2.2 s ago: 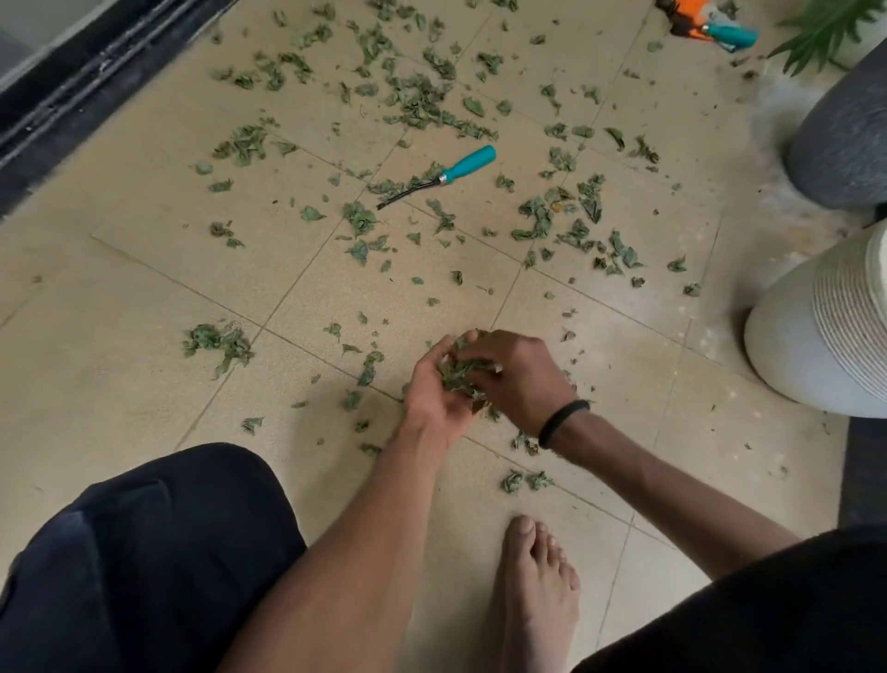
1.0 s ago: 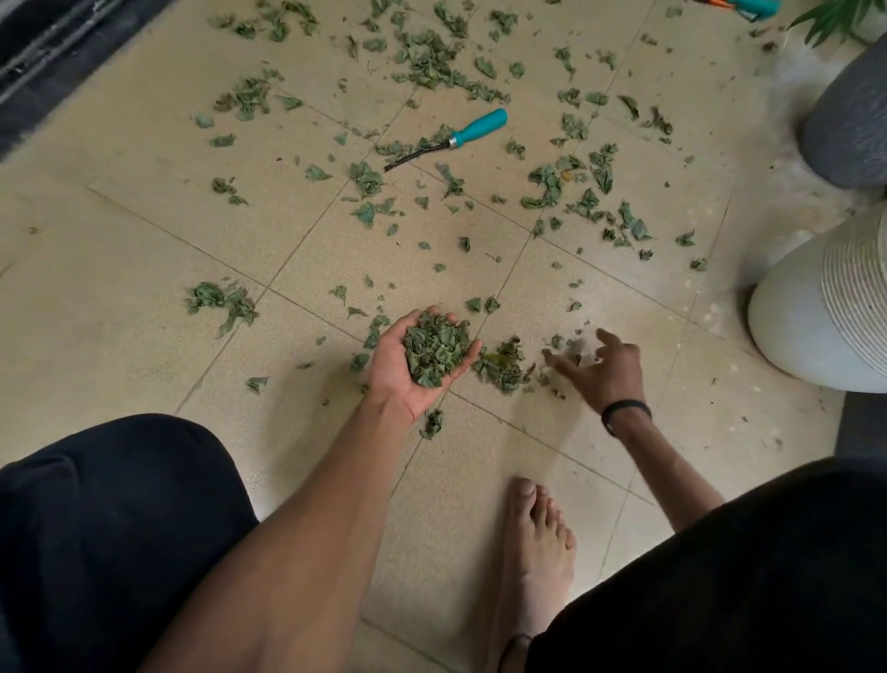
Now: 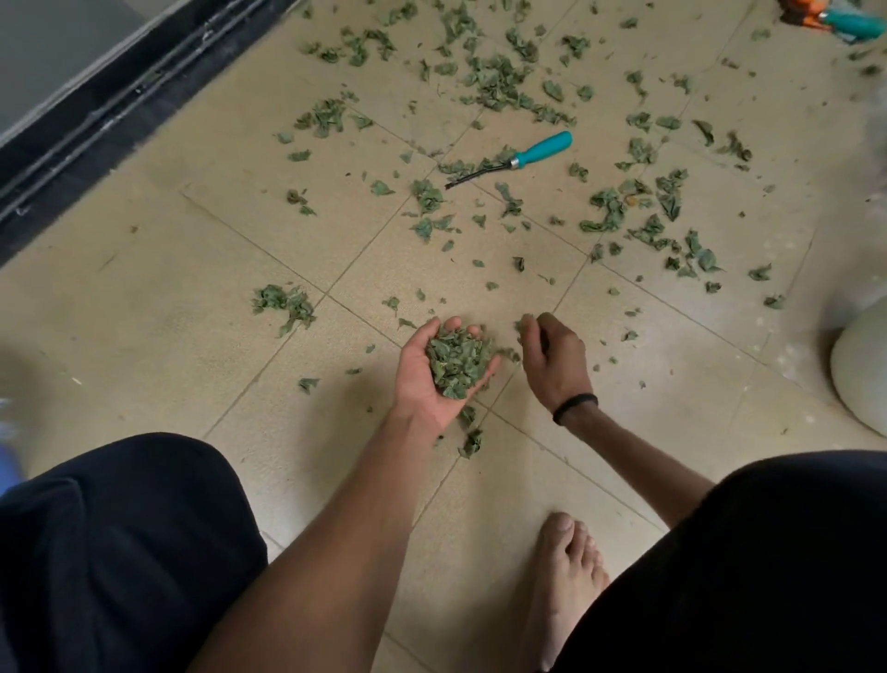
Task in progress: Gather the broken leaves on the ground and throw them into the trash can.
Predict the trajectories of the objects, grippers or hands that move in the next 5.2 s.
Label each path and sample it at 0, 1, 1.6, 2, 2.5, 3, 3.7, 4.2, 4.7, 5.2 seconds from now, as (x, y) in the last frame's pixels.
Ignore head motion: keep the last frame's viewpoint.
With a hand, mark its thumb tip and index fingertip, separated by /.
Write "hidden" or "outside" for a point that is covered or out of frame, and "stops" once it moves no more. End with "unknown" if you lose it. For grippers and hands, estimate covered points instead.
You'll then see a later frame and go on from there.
handful of broken green leaves: (459, 361) hidden outside outside outside hidden hidden hidden hidden hidden
handful of broken green leaves: hidden hidden hidden hidden hidden hidden (373, 333) (421, 350) (398, 342) (381, 343)
left hand: (443, 326)/(460, 329) outside outside outside (155, 554)/(166, 547) (334, 319)/(343, 331) (382, 319)/(384, 284) (430, 375)/(430, 325) (373, 352)/(376, 315) (370, 346)/(371, 312)

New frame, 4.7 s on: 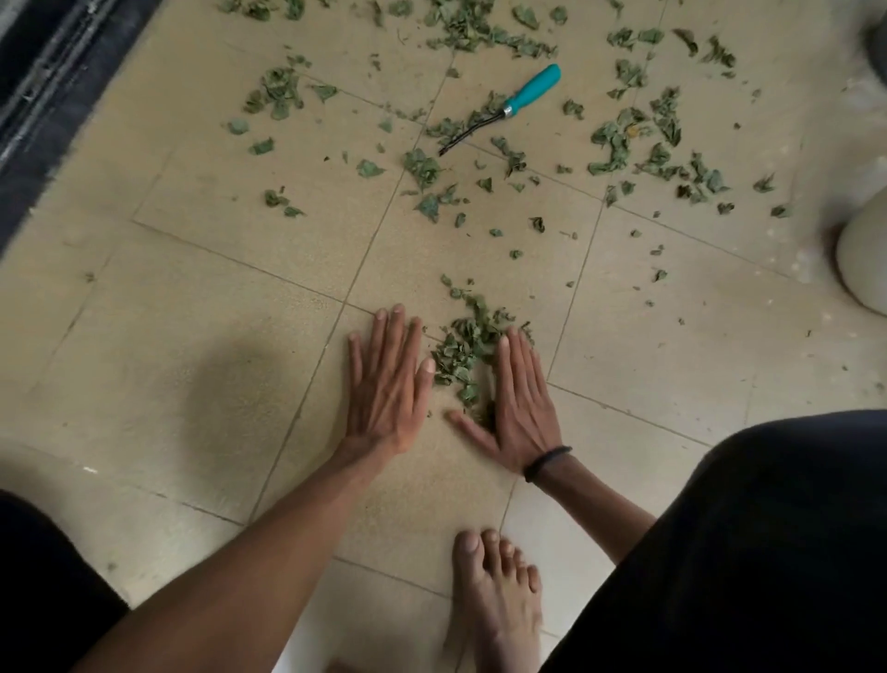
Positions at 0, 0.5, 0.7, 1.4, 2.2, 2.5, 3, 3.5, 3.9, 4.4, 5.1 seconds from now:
handful of broken green leaves: (470, 347) (457, 353) (457, 353) (457, 353) (454, 371) (444, 364) (448, 341) (407, 358) (383, 346) (357, 366) (372, 366)
left hand: (426, 358)/(409, 315) (422, 352)/(404, 313) (414, 355)/(408, 322) (425, 335)/(426, 291) (423, 347)/(427, 356) (415, 333)/(421, 350) (419, 324)/(432, 340) (427, 304)/(464, 325) (393, 312)/(422, 312) (372, 328)/(388, 330) (387, 328)/(412, 328)
right hand: (453, 413)/(504, 342) (509, 230)/(534, 206) (484, 251)/(489, 243) (506, 276)/(501, 252) (508, 362)/(495, 344) (448, 409)/(470, 296) (453, 343)/(464, 341) (427, 362)/(414, 333) (501, 334)/(505, 308) (440, 439)/(454, 365) (454, 330)/(454, 321)

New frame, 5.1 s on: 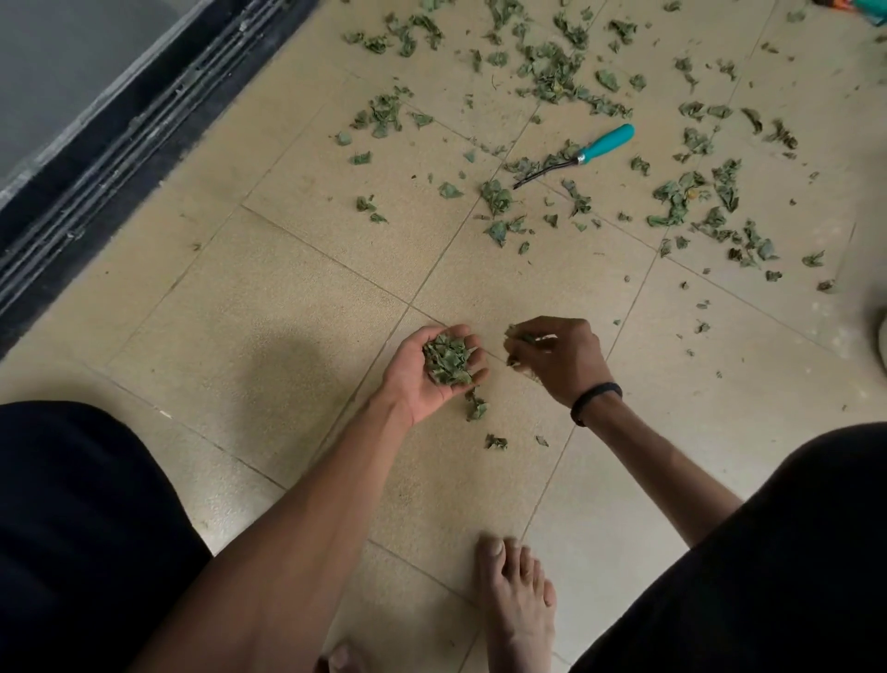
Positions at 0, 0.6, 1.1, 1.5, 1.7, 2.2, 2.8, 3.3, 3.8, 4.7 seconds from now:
handful of broken green leaves: (446, 359) (445, 342) (404, 334) (406, 346) (395, 344) (386, 357) (395, 349) (381, 250) (111, 328) hidden
left hand: (449, 333)/(472, 336) (443, 318)/(467, 320) (403, 307)/(419, 312) (405, 318)/(420, 322) (394, 315)/(408, 319) (384, 327)/(399, 333) (393, 323)/(407, 323) (379, 234)/(397, 223) outside unknown
right hand: (512, 343)/(513, 335) (535, 373)/(544, 349) (465, 407)/(486, 374) (556, 355)/(548, 332) (490, 371)/(476, 351) (431, 379)/(457, 349) (525, 270)/(528, 293) (414, 195)/(411, 250) outside unknown

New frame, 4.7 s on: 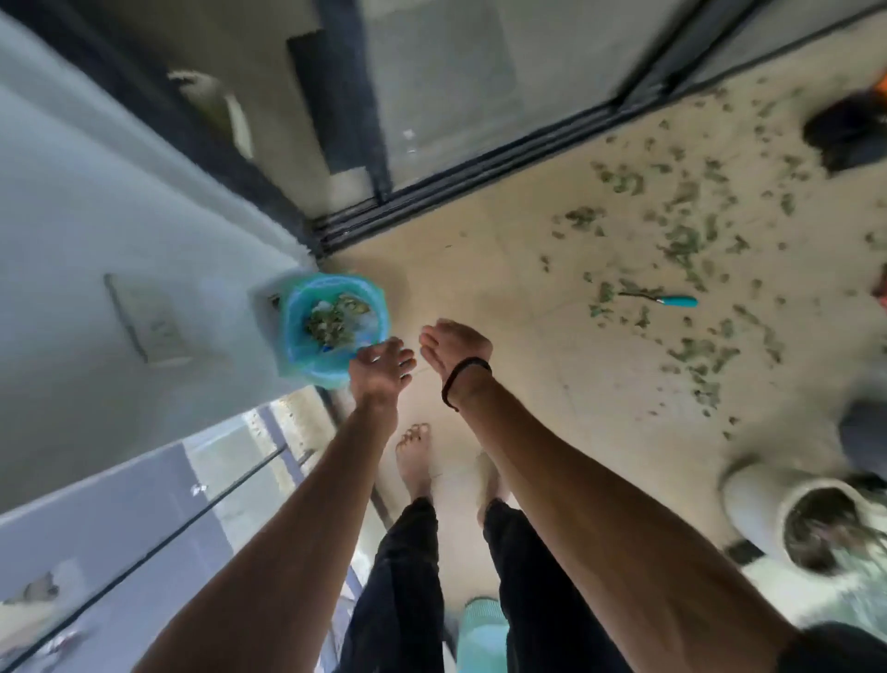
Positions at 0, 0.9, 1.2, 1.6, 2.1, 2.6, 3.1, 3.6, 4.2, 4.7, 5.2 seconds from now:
teal-handled hand weeder: (663, 300) (663, 300) (663, 300) (663, 300) (663, 300) (663, 300) (663, 300) (683, 277) (561, 261) (538, 255) (533, 249)
left hand: (394, 345)/(403, 345) (767, 380)/(760, 381) (699, 376)/(691, 377) (721, 368)/(713, 370) (663, 366)/(649, 361) (651, 389)/(636, 388) (675, 308)/(679, 290) (678, 277)/(677, 270) (558, 275)/(547, 262) (541, 258)/(528, 249) (531, 250)/(522, 252)
right hand: (432, 335)/(426, 328) (766, 440)/(758, 433) (737, 439)/(745, 443) (728, 403)/(733, 393) (673, 393)/(680, 394) (689, 385)/(692, 376) (675, 370)/(677, 365) (609, 348)/(606, 334) (649, 325)/(646, 319) (570, 279)/(568, 275) (537, 264)/(537, 255)

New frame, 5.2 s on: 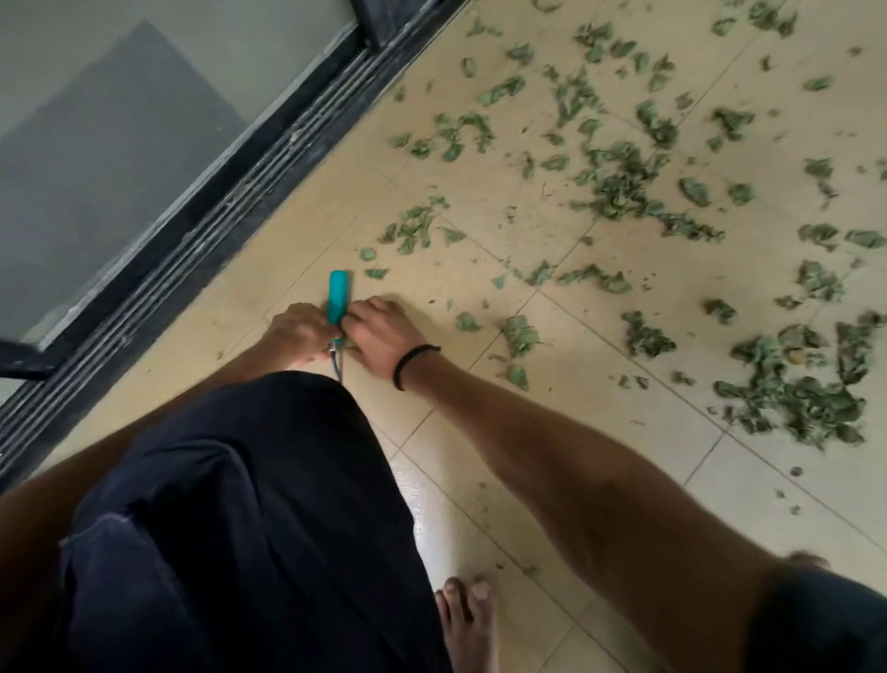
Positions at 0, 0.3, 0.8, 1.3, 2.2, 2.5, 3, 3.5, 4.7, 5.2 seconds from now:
teal-handled hand weeder: (337, 322) (335, 331) (351, 300) stops
handful of broken green leaves: (797, 389) (797, 389) (797, 389) (797, 389) (797, 389) (772, 371) (777, 368) (782, 368) (785, 345) (845, 350)
left hand: (340, 325)/(332, 335) (349, 336)/(320, 321) (528, 353)/(530, 321) (595, 263)/(605, 260) (719, 294)/(689, 273) (745, 297)/(735, 297) (757, 298)/(739, 315) (742, 261)/(727, 258) (765, 316)/(761, 314) (718, 311)/(725, 329)
right hand: (355, 344)/(352, 328) (373, 343)/(364, 340) (615, 312)/(620, 312) (563, 346)/(557, 320) outside (864, 406)/(881, 418) (849, 386)/(875, 398) outside (797, 397)/(857, 347) (842, 353)/(840, 341)

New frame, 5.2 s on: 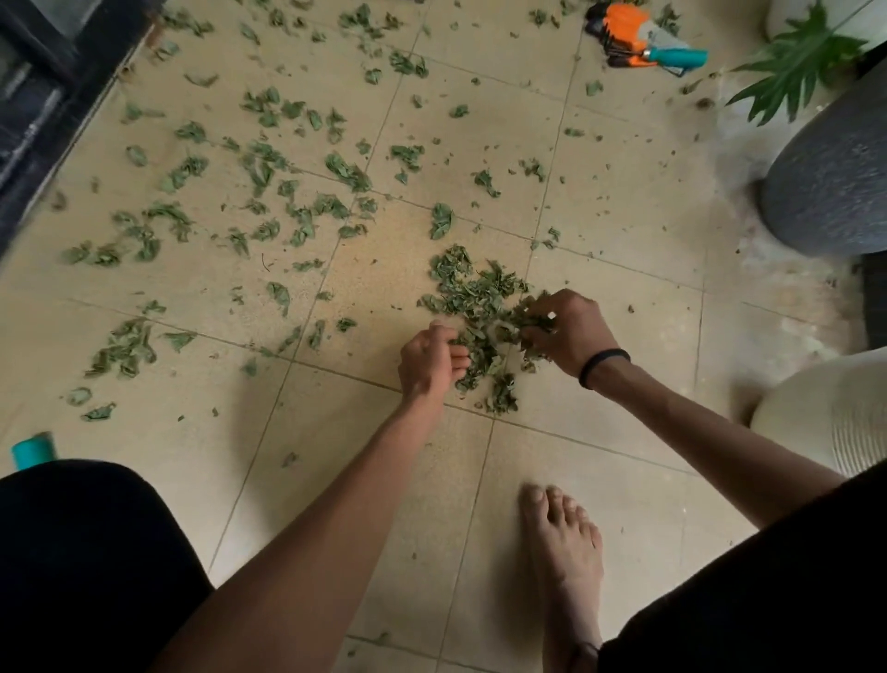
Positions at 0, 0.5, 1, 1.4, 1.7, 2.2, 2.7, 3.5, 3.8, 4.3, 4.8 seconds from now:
handful of broken green leaves: (535, 323) (463, 371) (404, 366) (406, 354) (417, 335) (430, 341) (397, 350) (401, 325) (419, 332) (413, 334) (387, 337)
left hand: (440, 327)/(455, 337) (456, 341)/(487, 347) (393, 344)/(409, 341) (397, 327)/(407, 315) (414, 311)/(439, 304) (405, 317)/(433, 311) (372, 328)/(389, 323) (388, 304)/(420, 296) (404, 309)/(436, 313) (403, 308)/(419, 311) (376, 307)/(389, 308)
right hand: (529, 329)/(526, 320) (449, 373)/(445, 349) (460, 376)/(445, 328) (469, 329)/(465, 322) (420, 346)/(409, 345) (461, 282)/(479, 257) (448, 304)/(435, 294) (412, 350)/(399, 316) (431, 333)/(414, 317) (480, 381)/(481, 319) (439, 419)/(455, 322)

